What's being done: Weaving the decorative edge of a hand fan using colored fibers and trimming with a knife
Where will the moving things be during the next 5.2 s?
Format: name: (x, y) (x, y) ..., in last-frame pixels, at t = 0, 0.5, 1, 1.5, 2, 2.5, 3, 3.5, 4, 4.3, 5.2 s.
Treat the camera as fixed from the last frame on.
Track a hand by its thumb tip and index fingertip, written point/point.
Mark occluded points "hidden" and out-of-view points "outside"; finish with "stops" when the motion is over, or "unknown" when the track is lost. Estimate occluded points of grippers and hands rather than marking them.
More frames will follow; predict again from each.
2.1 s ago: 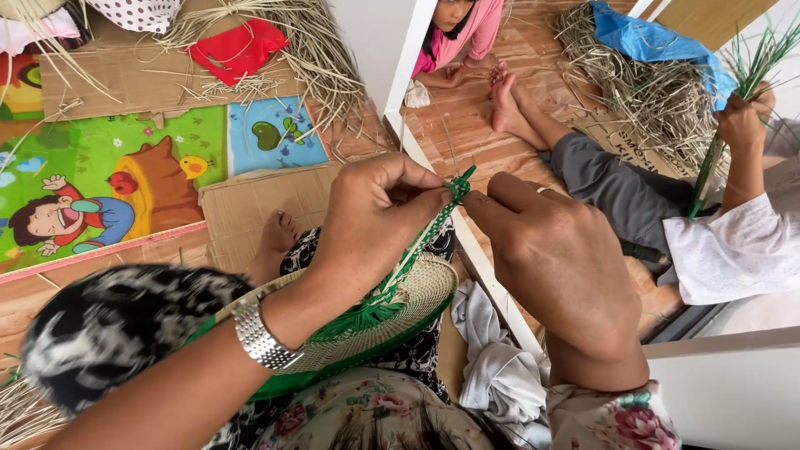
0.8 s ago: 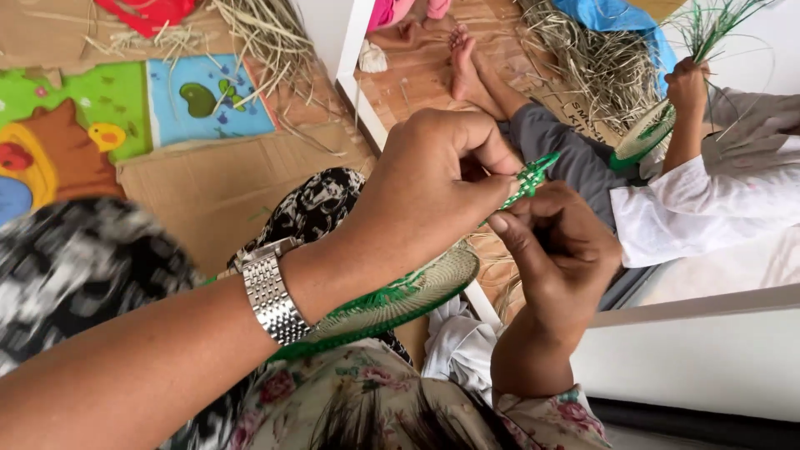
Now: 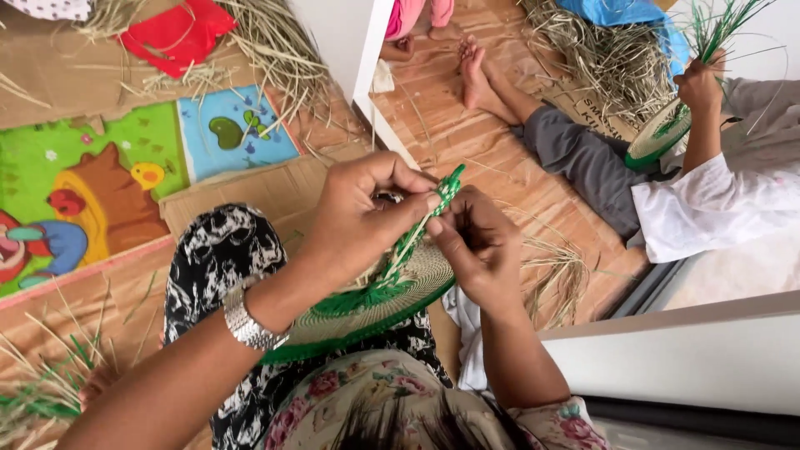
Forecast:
green and cream woven hand fan: (369, 297) (384, 292) (389, 291) (395, 290) (395, 291) (395, 292) (393, 287) (402, 291) (404, 292) (403, 294) (378, 314)
small black-handled knife: hidden (509, 215) (496, 215) (496, 215) (604, 289) (493, 211) (493, 200) (506, 205) (505, 207) (504, 209) (519, 277)
left hand: (435, 207)/(430, 202) (472, 198)/(469, 198) (476, 208)/(471, 209) (476, 208)/(468, 211) (479, 208)/(474, 212) (474, 207)/(466, 209) (473, 200)/(464, 201) (488, 203)/(494, 205) (476, 210)/(478, 202) (472, 201)/(479, 191) (479, 259)/(487, 272)
right hand: (431, 226)/(440, 218) (520, 237)/(503, 199) (517, 236)/(493, 211) (514, 242)/(492, 216) (509, 233)/(498, 218) (505, 235)/(494, 213) (493, 211)/(489, 201) (485, 210)/(493, 195) (486, 213)/(493, 192) (484, 214)/(494, 188) (489, 262)/(504, 241)

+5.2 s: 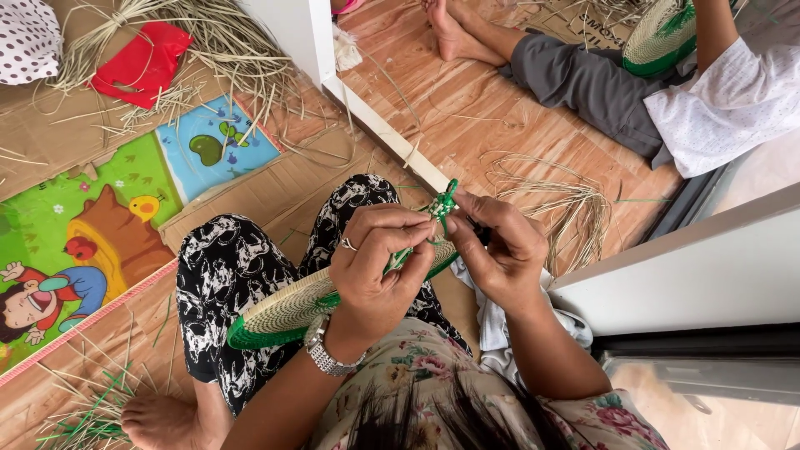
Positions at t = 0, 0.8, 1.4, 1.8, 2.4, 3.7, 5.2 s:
green and cream woven hand fan: (331, 296) (332, 297) (336, 296) (339, 292) (334, 289) (348, 277) (334, 272)
small black-handled knife: (480, 230) (481, 234) (487, 234) (492, 231) (476, 224) (452, 195) (382, 126)
left hand: (425, 221)/(429, 232) (430, 224)/(431, 234) (442, 215)/(436, 220) (450, 230)/(444, 227) (446, 228)/(442, 216) (421, 183)/(421, 176) (356, 128)/(356, 129)
right hand: (447, 221)/(455, 196) (448, 222)/(458, 196) (454, 223)/(465, 196) (461, 216)/(483, 184) (452, 225)/(451, 223) (461, 206)/(447, 190) (418, 127)/(385, 132)

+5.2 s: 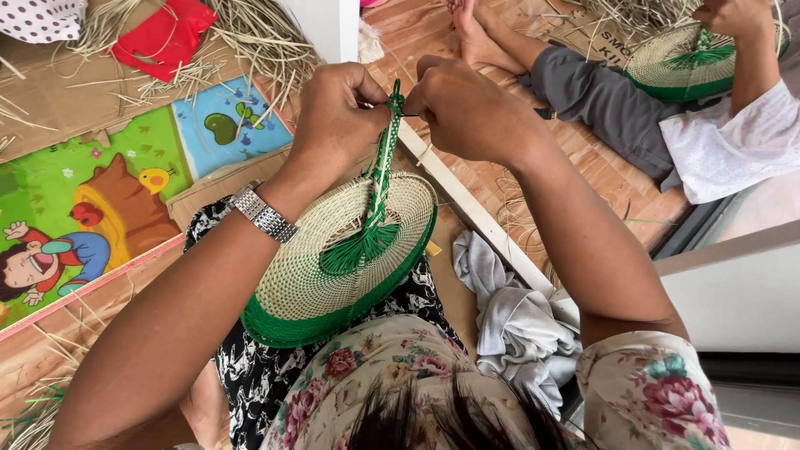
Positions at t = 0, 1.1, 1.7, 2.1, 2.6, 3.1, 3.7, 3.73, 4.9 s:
green and cream woven hand fan: (350, 254) (347, 259) (346, 260) (345, 258) (350, 259) (346, 258) (344, 245) (343, 245) (139, 142)
small black-handled knife: (410, 115) hidden (403, 123) (398, 117) (534, 162) (485, 138) (430, 112) (427, 112) hidden
left hand: (384, 115)/(385, 115) (374, 121)/(374, 122) (373, 120)/(370, 117) (372, 115)/(369, 112) (378, 120)/(381, 120) (380, 120)/(376, 118) (402, 132)/(394, 120) (400, 132)/(392, 120) (326, 7)/(322, 1)
right hand: (445, 118)/(411, 121) (432, 128)/(396, 124) (430, 133)/(392, 124) (432, 130)/(394, 117) (438, 130)/(398, 119) (427, 130)/(398, 119) (454, 124)/(427, 112) (452, 121)/(426, 110) (362, 8)/outside

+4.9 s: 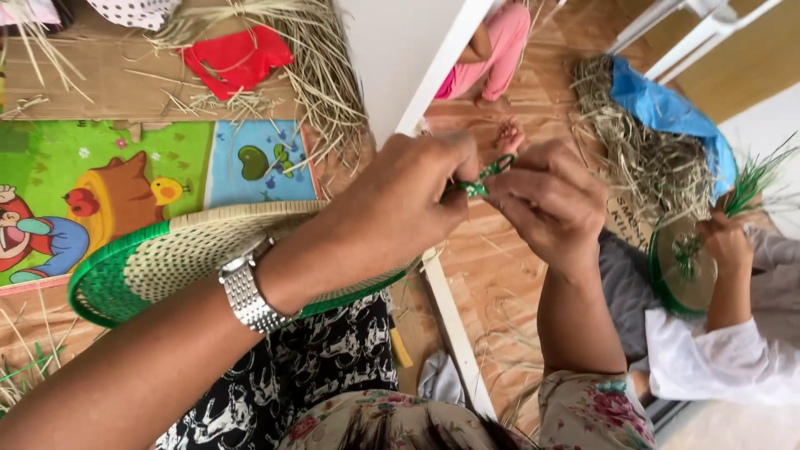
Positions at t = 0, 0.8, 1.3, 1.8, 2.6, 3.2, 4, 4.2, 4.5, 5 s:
green and cream woven hand fan: (231, 262) (288, 292) (260, 295) (260, 294) (254, 298) (254, 309) (315, 227) (317, 237) (312, 243) (69, 259)
small black-handled knife: hidden hidden (462, 317) (468, 314) (481, 277) (489, 253) (398, 320) (384, 331) (345, 338) (264, 352)
left hand: (459, 202)/(461, 205) (410, 303)/(421, 288) (384, 310)/(392, 295) (388, 304)/(392, 310) (391, 306)/(395, 306) (383, 321)/(399, 302) (372, 294)/(379, 297) (326, 330)/(330, 327) (306, 331)/(312, 338) (126, 352)/(125, 365)
right hand: (481, 193)/(492, 182) (439, 308)/(448, 314) (406, 313)/(398, 326) (407, 309)/(401, 327) (423, 322)/(430, 308) (438, 304)/(439, 306) (389, 329)/(395, 332) (362, 341)/(364, 345) (309, 347)/(309, 355) (177, 329)/(163, 346)

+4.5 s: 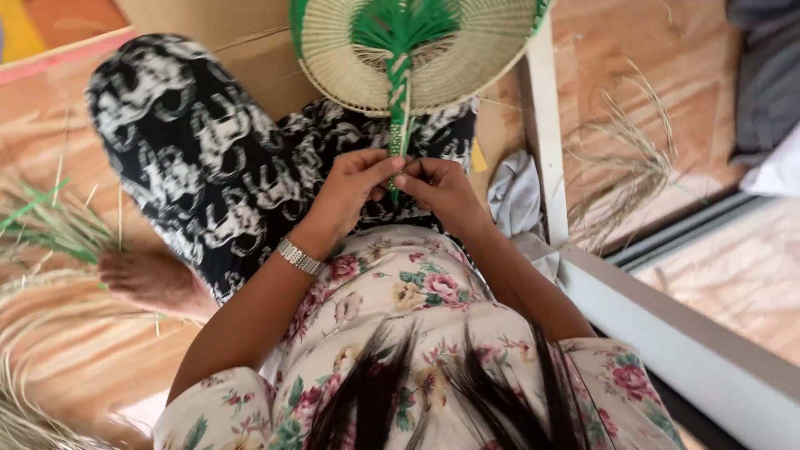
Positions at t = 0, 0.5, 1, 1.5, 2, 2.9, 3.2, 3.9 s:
green and cream woven hand fan: (412, 27) (75, 47) (118, 39) (142, 51) (149, 57) (153, 59) (157, 56) (167, 60)
small black-handled knife: (447, 175) (361, 190) (236, 211) (244, 205) (249, 204) (259, 204) (263, 206) (267, 211)
left hand: (400, 160)/(402, 164) (210, 191)/(214, 203) (220, 209)/(220, 202) (231, 199)/(236, 217) (237, 199)/(236, 222) (247, 197)/(227, 235) (243, 199)/(233, 232) (244, 211)/(251, 210)
right hand: (402, 178)/(401, 186) (263, 168)/(248, 179) (264, 209)/(233, 216) (274, 208)/(247, 209) (289, 194)/(271, 207) (281, 202)/(253, 209) (281, 201)/(256, 212) (287, 204)/(266, 216)

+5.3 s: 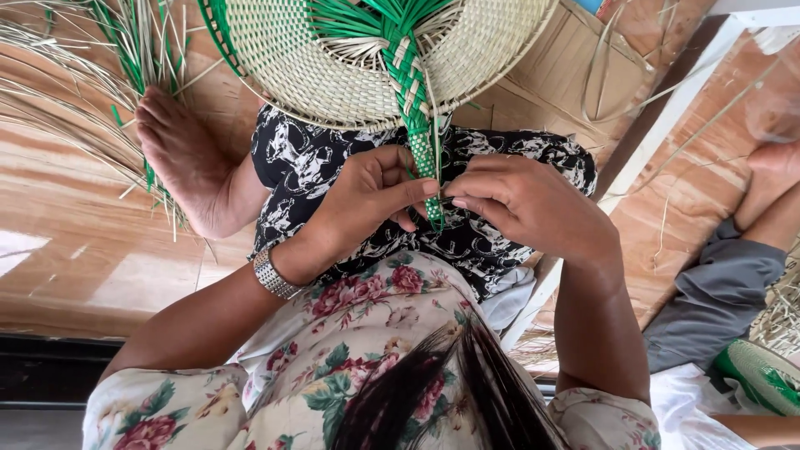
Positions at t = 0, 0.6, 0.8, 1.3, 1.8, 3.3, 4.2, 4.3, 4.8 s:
green and cream woven hand fan: (381, 31) outside outside (593, 62) (620, 134) (554, 159) (578, 174) (571, 175) (572, 177)
small black-handled knife: hidden (621, 143) (628, 161) (644, 204) (659, 243) (675, 251) hidden hidden hidden
left hand: (432, 190)/(429, 187) (569, 166)/(575, 142) (692, 185)/(700, 172) (748, 168)/(776, 171) (761, 204)/(799, 192) (622, 273)/(615, 284) outside outside outside
right hand: (461, 204)/(456, 197) (516, 181)/(562, 131) (644, 171)/(673, 105) (646, 216)/(673, 172) (623, 208)/(630, 205) (636, 219)/(635, 216) (651, 224)/(648, 223) (646, 225)/(645, 223) (644, 226)/(643, 225)

